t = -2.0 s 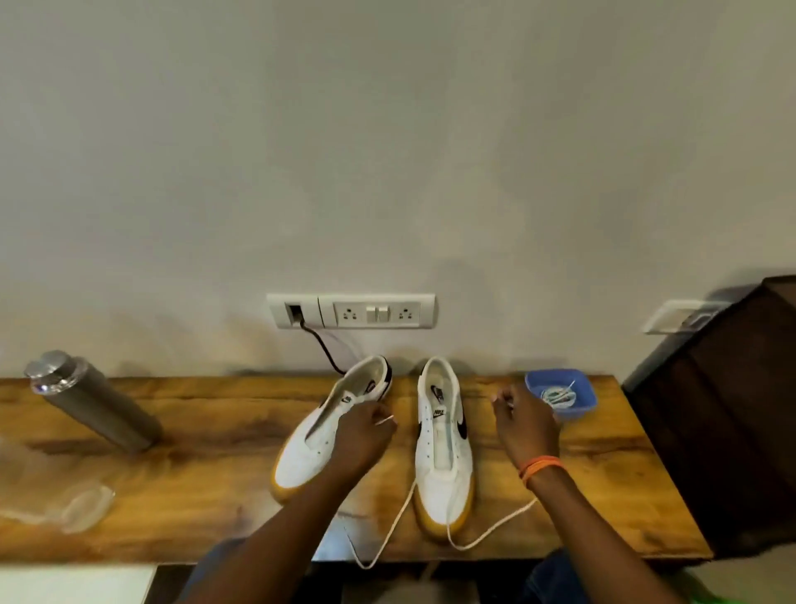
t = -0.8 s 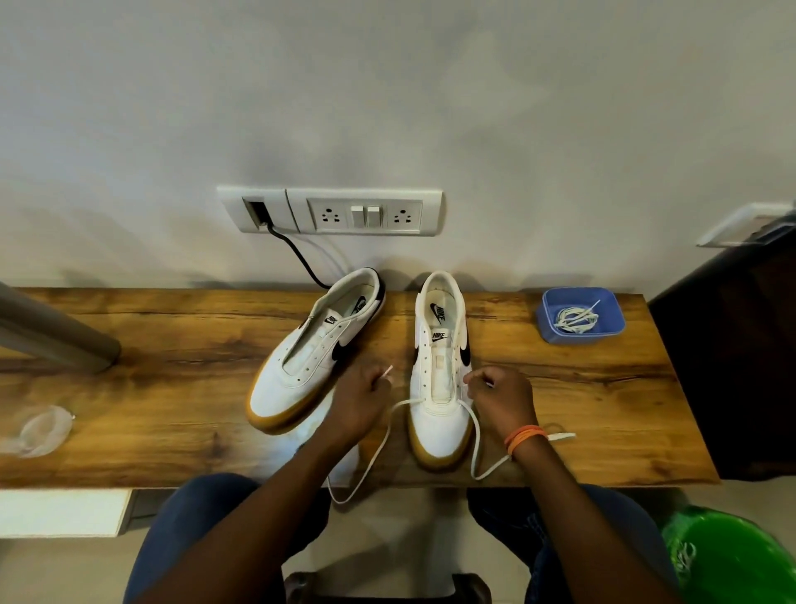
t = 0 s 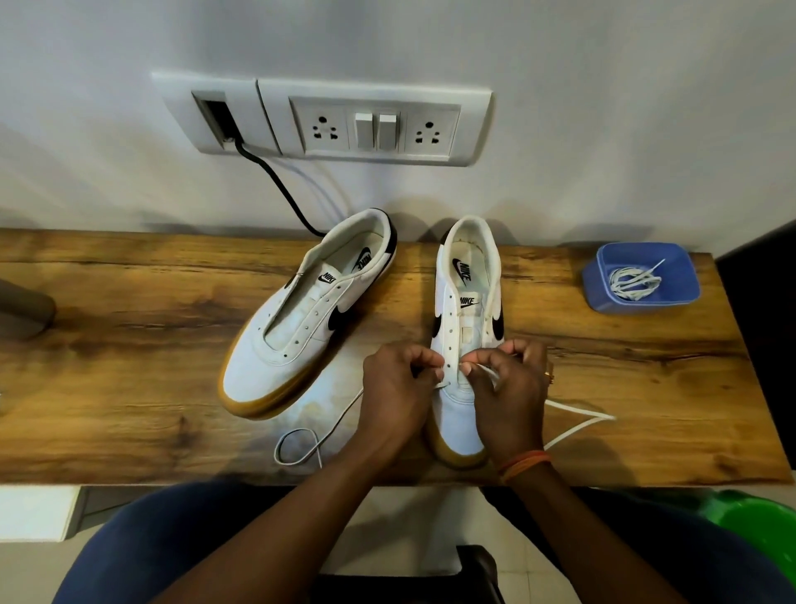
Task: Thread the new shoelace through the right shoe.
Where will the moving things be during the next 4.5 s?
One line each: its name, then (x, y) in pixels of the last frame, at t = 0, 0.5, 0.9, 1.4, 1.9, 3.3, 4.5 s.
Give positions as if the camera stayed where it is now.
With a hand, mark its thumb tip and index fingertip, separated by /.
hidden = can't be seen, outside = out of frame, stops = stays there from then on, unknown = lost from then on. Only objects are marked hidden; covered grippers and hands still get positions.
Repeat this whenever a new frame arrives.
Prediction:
white shoelace: (458, 387) (453, 387) (451, 386) (453, 386) (445, 385) (444, 384) (439, 363)
left hand: (439, 368)/(443, 361) (440, 367)/(442, 358) (441, 370)/(440, 357) (448, 366)/(448, 366) (405, 337)/(408, 343) (378, 260)/(382, 284) (394, 298)/(396, 324)
right hand: (465, 367)/(466, 360) (465, 363)/(469, 351) (458, 373)/(455, 363) (455, 367)/(454, 364) (454, 369)/(447, 357) (453, 372)/(457, 374) (451, 372)/(455, 372)

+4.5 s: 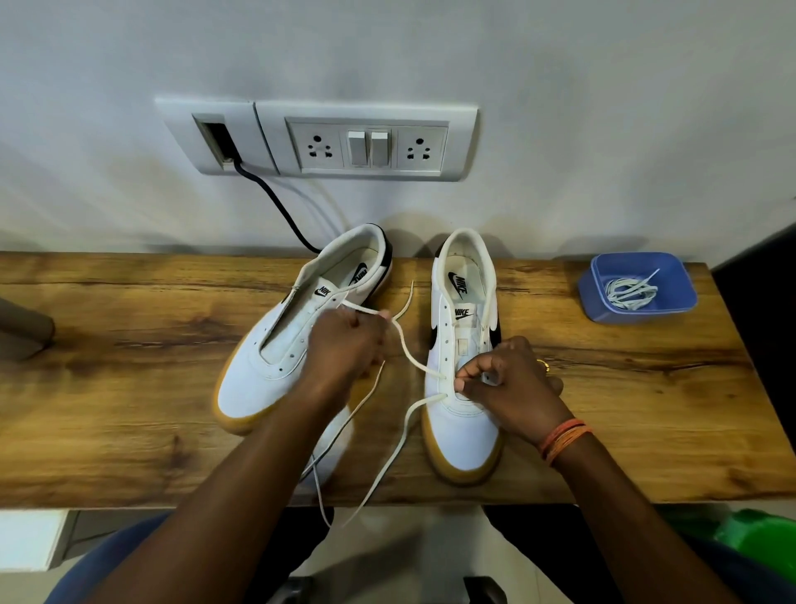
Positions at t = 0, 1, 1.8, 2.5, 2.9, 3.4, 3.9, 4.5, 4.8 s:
white shoelace: (435, 374) (436, 372) (438, 389) (439, 391) (438, 390) (437, 393) (438, 395) (437, 374) (439, 363)
left hand: (389, 309)/(391, 335) (374, 281)/(373, 307) (431, 358)/(432, 368) (433, 358)/(438, 365) (432, 364)/(443, 360) (434, 362)/(447, 358) (448, 362)/(434, 389) (439, 371)/(435, 394) (441, 366)/(434, 376)
right hand: (448, 384)/(451, 382) (446, 384)/(445, 375) (494, 406)/(454, 372) (467, 383)/(457, 379) (455, 377)/(455, 378) (450, 382)/(456, 388) (453, 375)/(457, 380) stops

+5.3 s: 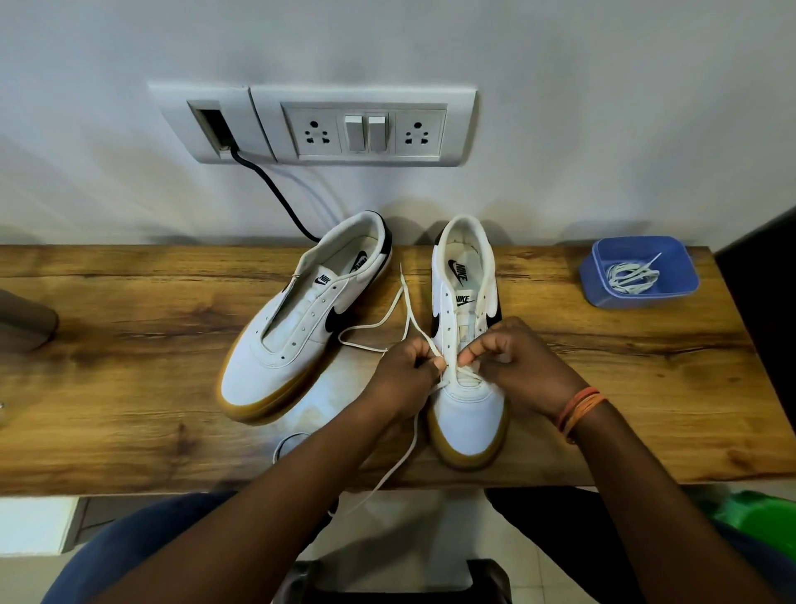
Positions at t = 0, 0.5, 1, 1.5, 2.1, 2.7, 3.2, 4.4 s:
white shoelace: (440, 359) (446, 373) (441, 371) (385, 357) (364, 360) (364, 365) (366, 376) (393, 398)
left hand: (440, 360)/(443, 368) (452, 349)/(438, 377) (439, 374)/(432, 374) (385, 271)/(402, 255) (399, 328)/(405, 312) (406, 340)/(409, 321) (411, 351)/(407, 332) (411, 352)/(416, 345)
right hand: (475, 365)/(456, 364) (474, 367)/(465, 359) (466, 379)/(471, 363) (401, 373)/(435, 403) (403, 355)/(419, 390) (408, 365)/(414, 394) (410, 357)/(398, 362) (398, 358)/(405, 359)

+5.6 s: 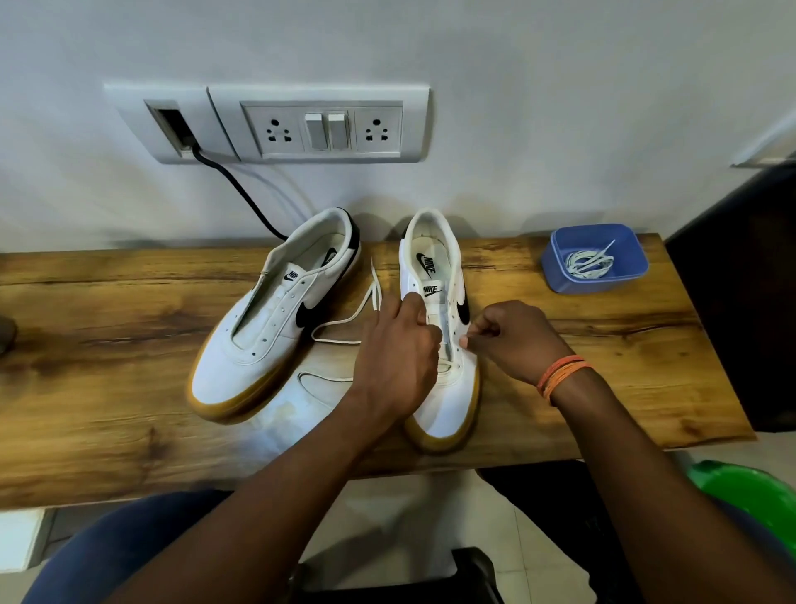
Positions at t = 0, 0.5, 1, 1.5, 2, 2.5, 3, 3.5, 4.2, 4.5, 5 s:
white shoelace: (351, 341) (357, 360) (358, 361) (457, 355) (450, 363) (455, 354) (440, 363) stops
left hand: (428, 337)/(423, 347) (447, 342)/(453, 342) (448, 345)/(451, 341) (452, 346)/(451, 343) (451, 346)/(450, 345) (449, 351)/(449, 350) (386, 336)/(439, 320) (401, 333)/(437, 330) (415, 346)/(435, 341) (419, 344)/(436, 339) (409, 343)/(436, 342)
right hand: (459, 338)/(468, 343) (480, 350)/(462, 347) (469, 351)/(464, 352) (566, 320)/(566, 333) (461, 342)/(465, 332) (544, 314)/(548, 312) (472, 348)/(477, 348) (460, 352)/(463, 347) (499, 330)/(504, 329) (454, 348)/(462, 342) (502, 316)/(508, 304)

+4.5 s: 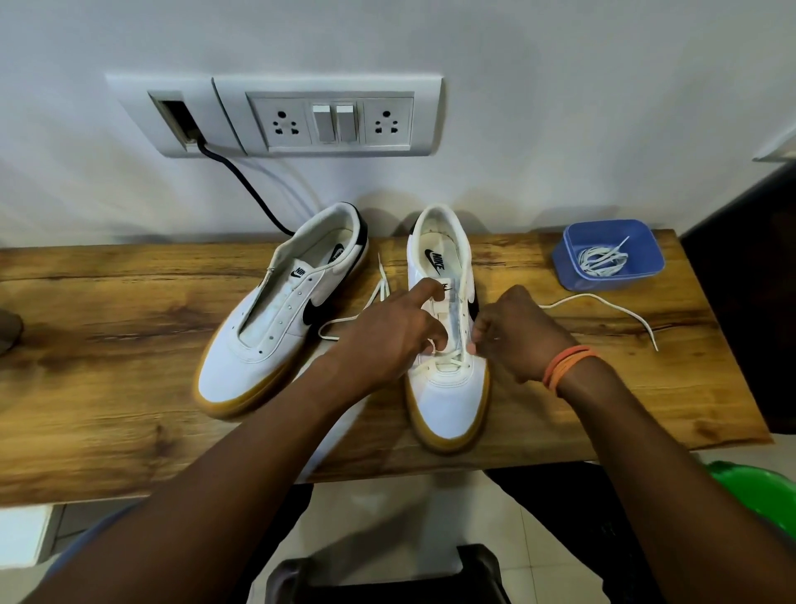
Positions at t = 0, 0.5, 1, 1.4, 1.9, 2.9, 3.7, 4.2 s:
white shoelace: (450, 360) (452, 358) (449, 359) (447, 359) (451, 310) (446, 357) stops
left hand: (428, 343)/(446, 338) (418, 342)/(446, 341) (428, 338)/(411, 376) (418, 290)/(428, 297) (451, 318)/(454, 342) (337, 236)/(357, 243) (329, 253)/(334, 267) (300, 359)/(309, 360)
right hand: (464, 348)/(472, 341) (514, 314)/(519, 303) (457, 315)/(463, 309) (443, 283)/(450, 300) (457, 229)/(431, 257) (623, 241)/(610, 238) (607, 226)/(582, 230) (509, 245)/(498, 262)

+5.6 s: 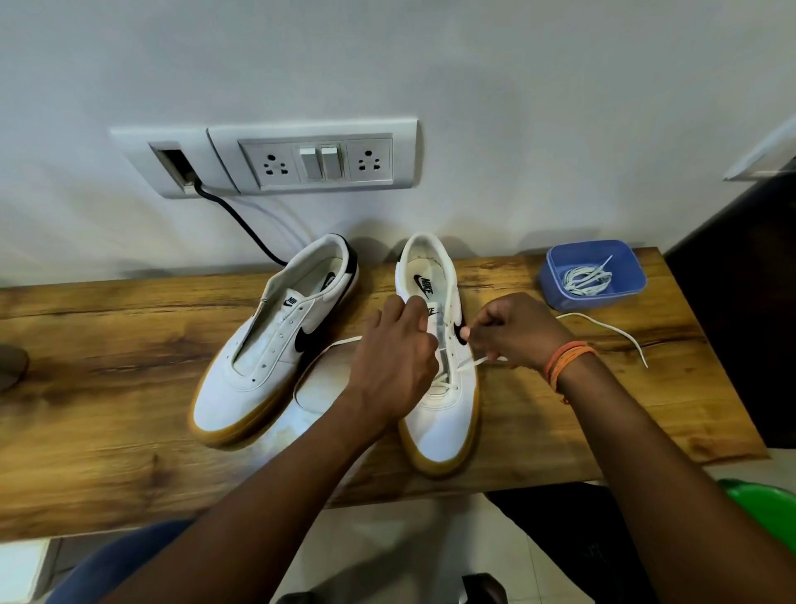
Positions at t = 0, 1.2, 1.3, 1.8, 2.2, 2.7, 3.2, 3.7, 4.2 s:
left hand: (428, 355)/(415, 359) (433, 337)/(435, 345) (434, 338)/(435, 347) (444, 349)/(451, 349) (450, 347)/(450, 346) (339, 335)/(367, 323) (365, 352)/(416, 316) (377, 349)/(422, 316) (386, 349)/(425, 321)
right hand: (459, 330)/(470, 340) (471, 360)/(457, 346) (471, 360)/(457, 346) (463, 362)/(456, 354) (485, 335)/(487, 343) (456, 346)/(471, 347) (538, 301)/(542, 301) (515, 313)/(513, 322) (474, 342)/(477, 348)

